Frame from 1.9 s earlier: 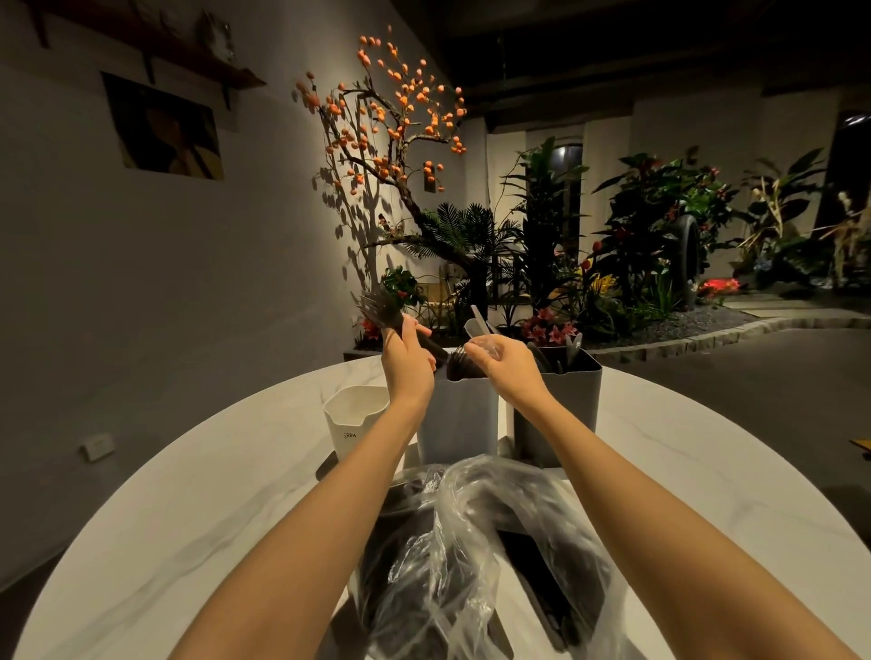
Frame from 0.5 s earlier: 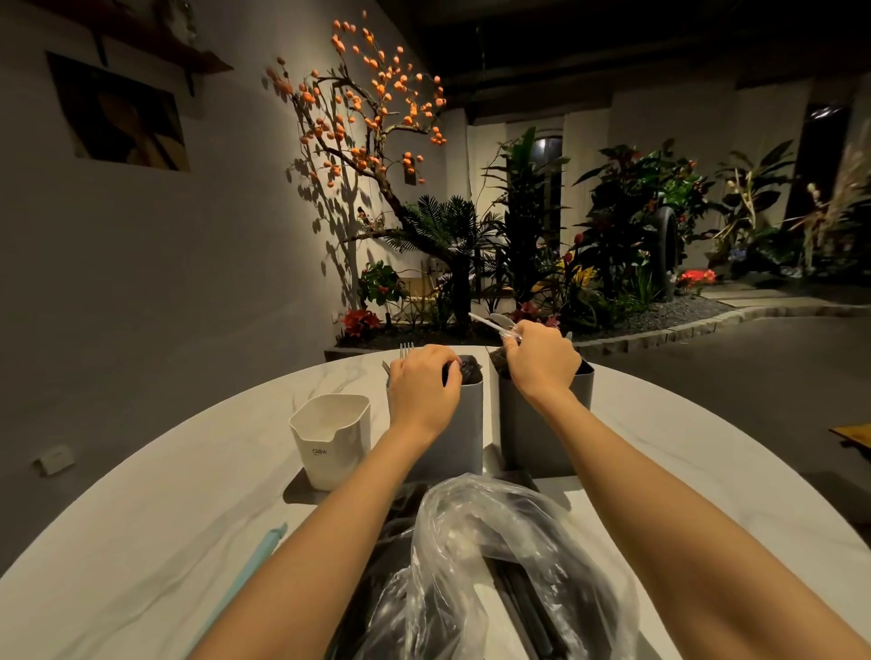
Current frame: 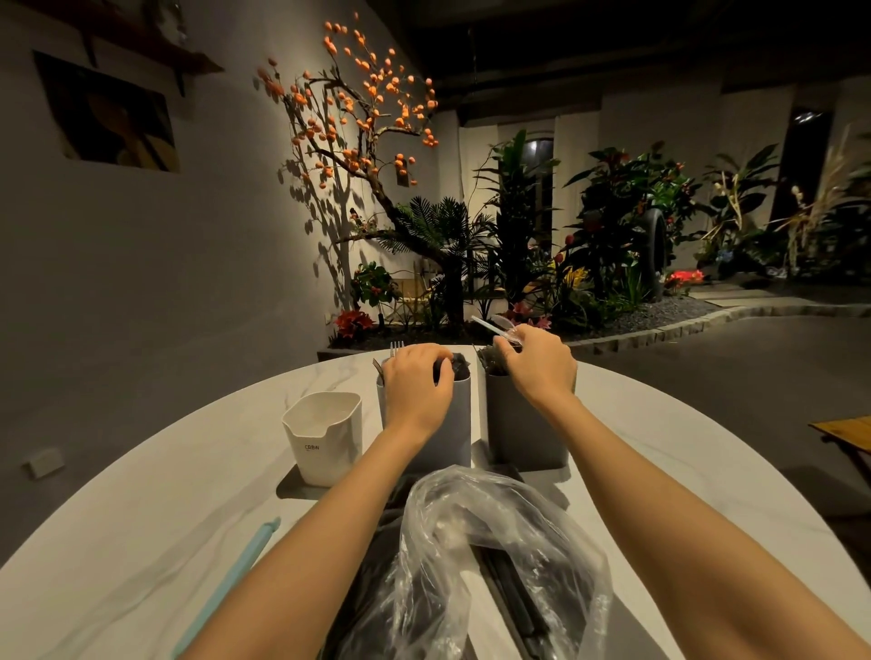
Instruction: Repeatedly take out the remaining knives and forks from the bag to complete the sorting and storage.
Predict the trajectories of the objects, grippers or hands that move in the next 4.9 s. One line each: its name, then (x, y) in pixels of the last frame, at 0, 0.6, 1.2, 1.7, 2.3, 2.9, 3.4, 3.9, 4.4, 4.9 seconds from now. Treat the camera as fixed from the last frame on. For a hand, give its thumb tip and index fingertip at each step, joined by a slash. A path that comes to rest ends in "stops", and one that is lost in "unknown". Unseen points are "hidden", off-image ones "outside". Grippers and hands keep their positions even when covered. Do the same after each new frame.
small clear plastic spoons: (498, 328) (458, 360) (438, 366) (399, 373) (398, 404) (348, 429) (309, 394) hidden hidden hidden
left hand: (444, 356)/(449, 352) (451, 373)/(451, 364) (415, 393)/(417, 393) (382, 390)/(389, 396) (389, 403)/(398, 406) (341, 398)/(344, 402) (307, 370)/(310, 368) (327, 406)/(329, 410) (335, 379)/(338, 390) (385, 383)/(402, 407)
right hand: (501, 331)/(511, 337) (464, 361)/(466, 364) (443, 380)/(446, 376) (415, 370)/(401, 384) (387, 390)/(376, 403) (353, 418)/(350, 432) (375, 387)/(356, 389) (373, 394)/(355, 397) (373, 389)/(358, 394) (407, 379)/(393, 407)

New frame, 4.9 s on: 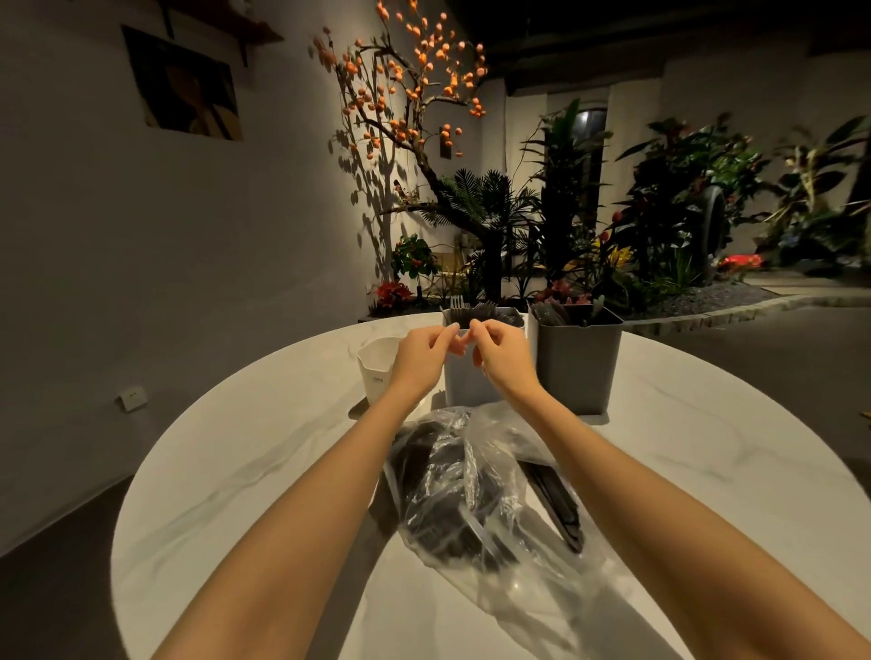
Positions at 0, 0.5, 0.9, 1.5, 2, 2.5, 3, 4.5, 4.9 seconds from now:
clear plastic cutlery bag: (487, 501) (487, 501) (487, 501) (508, 500) (514, 496) (515, 508) (519, 516) (511, 533) (511, 533)
bunch of black plastic forks: hidden hidden hidden hidden hidden (547, 474) (549, 475) (536, 464) (533, 451)
left hand: (454, 324)/(467, 345) (509, 370)/(527, 401) (517, 418)/(530, 451) (518, 449)/(539, 429) (518, 449)/(541, 423) (514, 452)/(538, 446) (517, 454)/(533, 458) (480, 409)/(485, 409) (479, 409)/(469, 398)
right hand: (474, 321)/(461, 343) (531, 368)/(526, 405) (547, 433)/(538, 448) (555, 464)/(566, 444) (531, 492)/(564, 455) (536, 488)/(555, 488) (538, 486)/(559, 493) (545, 488)/(535, 501) (558, 465)/(539, 451)

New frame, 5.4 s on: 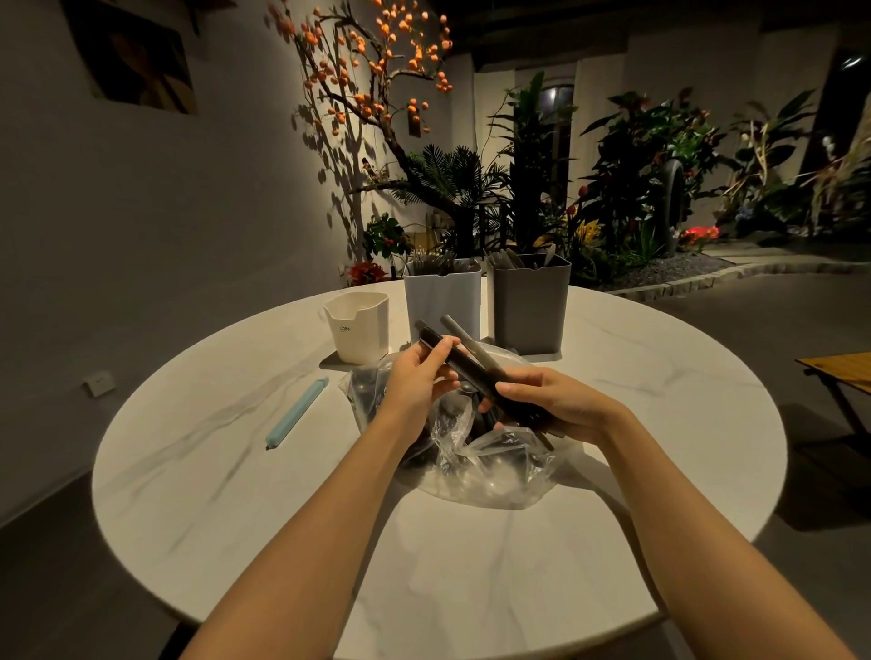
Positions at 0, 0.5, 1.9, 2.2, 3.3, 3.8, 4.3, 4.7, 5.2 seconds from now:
bunch of black plastic forks: (479, 377) (475, 384) (502, 370) (501, 370) (498, 344) (494, 342) (493, 342) (485, 342) (483, 344)
bunch of dark plastic knives: (483, 358) (480, 370) (527, 368) (526, 365) (522, 364) (522, 360) (526, 353) (520, 364) (509, 368)
left hand: (447, 339)/(457, 342) (441, 337)/(449, 344) (479, 377)/(490, 387) (491, 384)/(501, 406) (480, 364)/(497, 374) (468, 361)/(489, 378) (492, 365)/(496, 375) (483, 359)/(494, 379) (480, 361)/(491, 373)
right hand: (493, 388)/(474, 388) (491, 384)/(468, 397) (518, 343)/(498, 355) (504, 346)/(484, 362) (491, 345)/(481, 354) (490, 346)/(476, 352) (505, 350)/(476, 344) (494, 346)/(473, 350) (489, 350)/(480, 361)

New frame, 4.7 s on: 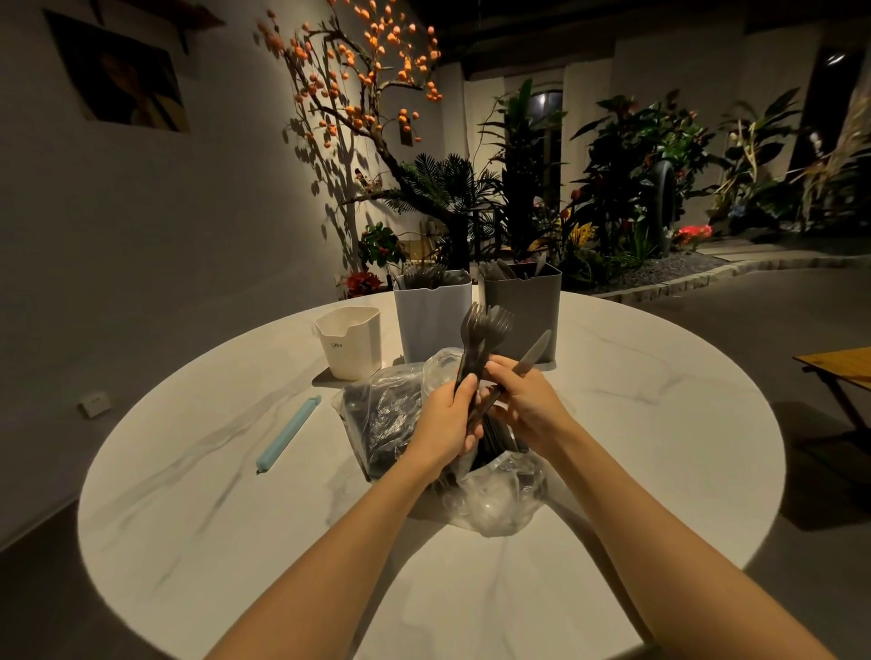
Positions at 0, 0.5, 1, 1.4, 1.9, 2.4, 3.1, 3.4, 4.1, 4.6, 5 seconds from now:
bunch of black plastic forks: (475, 357) (474, 359) (458, 333) (456, 297) (465, 273) (464, 264) (467, 264) (467, 260) (482, 236) (441, 270) hidden
bunch of dark plastic knives: (512, 378) (501, 382) (513, 359) (518, 286) (539, 257) (540, 246) hidden hidden hidden hidden hidden
left hand: (474, 374)/(486, 394) (471, 376)/(482, 388) (453, 347)/(467, 361) (452, 311)/(468, 323) (459, 291)/(476, 300) (458, 279)/(471, 287) (460, 281)/(474, 290) (459, 279)/(475, 290) (410, 284)/(422, 276) (411, 296)/(424, 284) (419, 289)/(426, 277)
right hand: (485, 361)/(463, 365) (480, 364)/(471, 376) (508, 321)/(491, 339) (528, 259)/(510, 280) (556, 232)/(537, 251) (531, 243)/(530, 260) (489, 273)/(490, 264) (487, 248)/(486, 268) (470, 235)/(464, 244) (438, 267)/(470, 233) (440, 280)/(437, 258)

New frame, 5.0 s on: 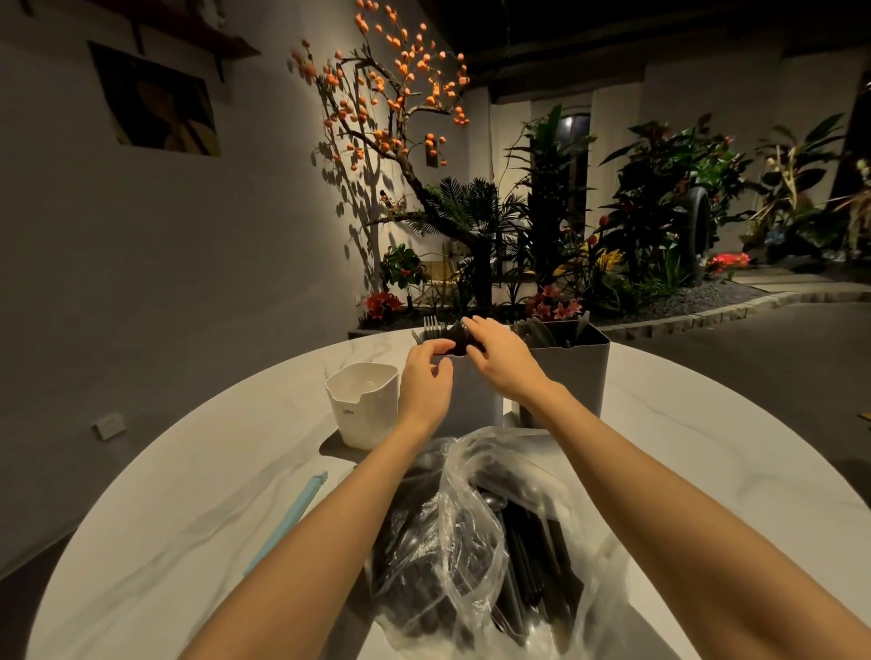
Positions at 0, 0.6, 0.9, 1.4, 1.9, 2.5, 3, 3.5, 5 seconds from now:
clear plastic cutlery bag: (487, 542) (487, 542) (487, 542) (482, 534) (478, 545) (486, 550) (488, 558) (488, 555) (487, 593)
bunch of black plastic forks: hidden hidden hidden hidden hidden (506, 502) (517, 521) (529, 507) (525, 500)
bunch of dark plastic knives: hidden hidden hidden hidden hidden hidden hidden (568, 539) (542, 500)
left hand: (445, 355)/(454, 341) (469, 378)/(484, 398) (483, 412)/(500, 438) (441, 439)/(462, 474) (455, 456)/(470, 490) (480, 475)/(480, 497) (491, 492)/(480, 508) (462, 483)/(473, 465) (445, 449)/(463, 472)
right hand: (469, 343)/(466, 316) (479, 367)/(482, 374) (496, 398)/(495, 419) (498, 499)/(481, 495) (474, 522)/(520, 522) (504, 513)/(526, 529) (494, 490)/(493, 511) (509, 490)/(489, 509) (511, 495)/(508, 512)

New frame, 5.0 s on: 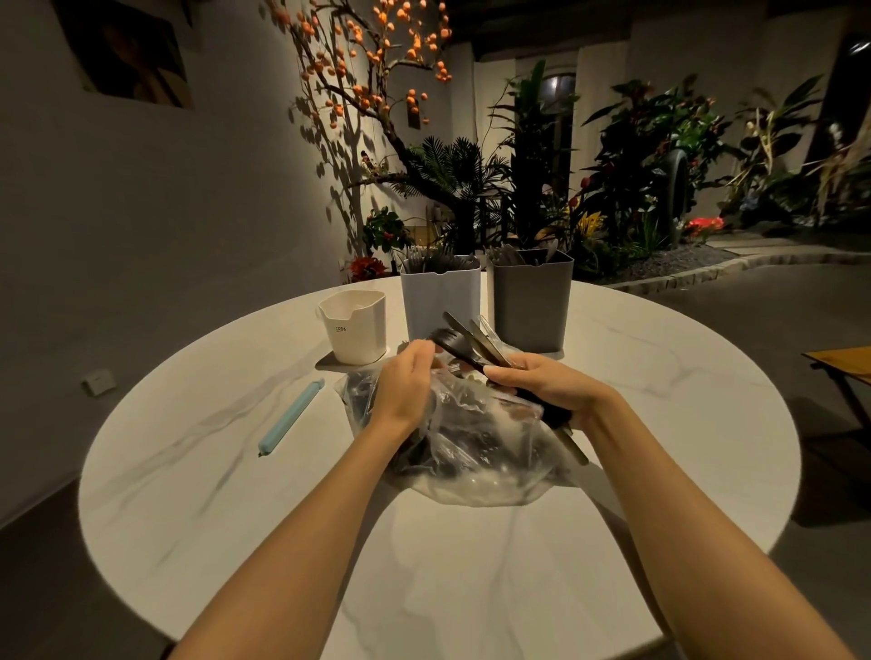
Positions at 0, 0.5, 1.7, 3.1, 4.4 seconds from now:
bunch of black plastic forks: (493, 373) (477, 368) (457, 362) (397, 363) (456, 386)
bunch of dark plastic knives: (506, 372) (502, 371) (497, 372) (536, 353) (514, 360)
left hand: (427, 340)/(442, 363) (450, 336)/(468, 351) (447, 336)/(464, 350) (382, 327)/(415, 336) (494, 368)/(509, 382)
right hand: (481, 369)/(479, 383) (477, 355)/(465, 382) (472, 359)/(457, 389) (504, 337)/(491, 336) (508, 319)/(477, 330)

